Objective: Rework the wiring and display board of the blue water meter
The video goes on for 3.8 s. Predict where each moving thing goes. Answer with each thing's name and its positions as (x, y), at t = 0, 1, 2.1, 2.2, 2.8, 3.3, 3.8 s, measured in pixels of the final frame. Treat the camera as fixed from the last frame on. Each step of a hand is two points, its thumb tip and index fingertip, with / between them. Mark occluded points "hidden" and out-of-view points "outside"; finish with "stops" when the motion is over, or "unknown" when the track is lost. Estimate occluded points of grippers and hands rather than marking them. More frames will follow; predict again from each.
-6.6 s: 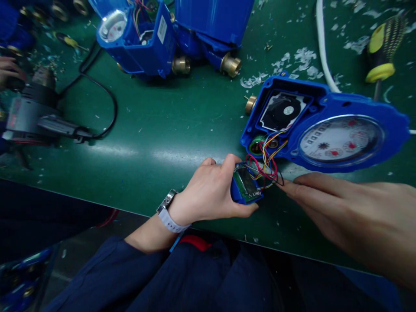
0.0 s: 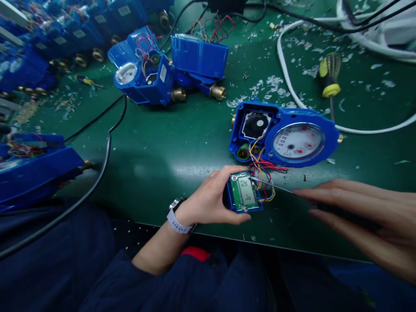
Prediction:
display board in blue holder: (244, 192) (244, 208) (245, 209) (245, 209) (245, 209) (246, 209) (266, 220)
screwdriver with dark green handle: (294, 192) (288, 202) (285, 200) (285, 200) (281, 201) (285, 206) (292, 232)
left hand: (249, 218)/(248, 170) (251, 228)/(248, 189) (252, 227)/(249, 189) (252, 227)/(249, 189) (251, 226)/(247, 193) (257, 247)/(252, 184) (266, 231)/(258, 199)
right hand: (321, 211)/(293, 193) (311, 215)/(287, 204) (312, 212)/(276, 200) (311, 211)/(276, 203) (312, 217)/(277, 211) (310, 223)/(284, 209) (280, 248)/(294, 241)

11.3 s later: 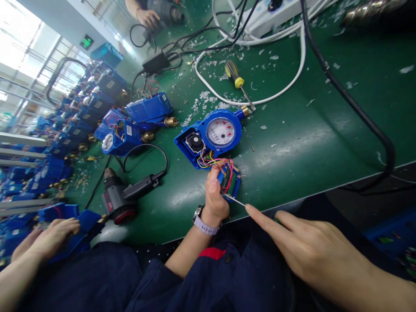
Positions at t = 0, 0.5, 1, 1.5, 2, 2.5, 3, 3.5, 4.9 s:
display board in blue holder: hidden (230, 182) (229, 182) (226, 182) (226, 182) (225, 181) (225, 181) (225, 182) (230, 150)
screwdriver with dark green handle: (250, 208) (249, 207) (246, 209) (239, 207) (240, 207) (238, 205) (237, 208) (236, 206) (271, 132)
right hand: (284, 225)/(248, 208) (283, 224)/(245, 207) (263, 223)/(239, 208) (248, 219)/(230, 199) (254, 216)/(228, 199) (251, 216)/(226, 199) (239, 210)/(220, 189) (234, 211)/(219, 191) outside

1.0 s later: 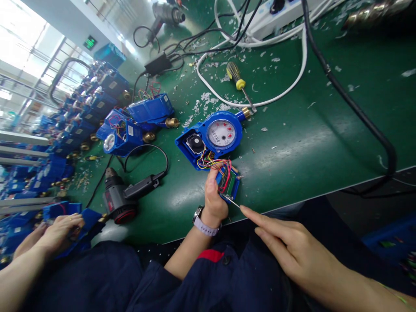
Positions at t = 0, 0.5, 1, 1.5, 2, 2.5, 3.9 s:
display board in blue holder: (229, 184) (226, 183) (226, 184) (225, 183) (225, 183) (225, 184) (231, 152)
screwdriver with dark green handle: (246, 211) (239, 209) (239, 209) (238, 207) (237, 210) (236, 208) (272, 134)
left hand: (210, 177)/(226, 165) (207, 177)/(224, 165) (204, 178)/(222, 166) (205, 179)/(222, 167) (203, 177)/(223, 167) (200, 176)/(224, 166) (216, 139)/(225, 134)
right hand: (263, 225)/(239, 209) (248, 221)/(230, 201) (253, 219)/(228, 201) (250, 218)/(226, 201) (239, 212)/(220, 190) (234, 212)/(219, 193) outside

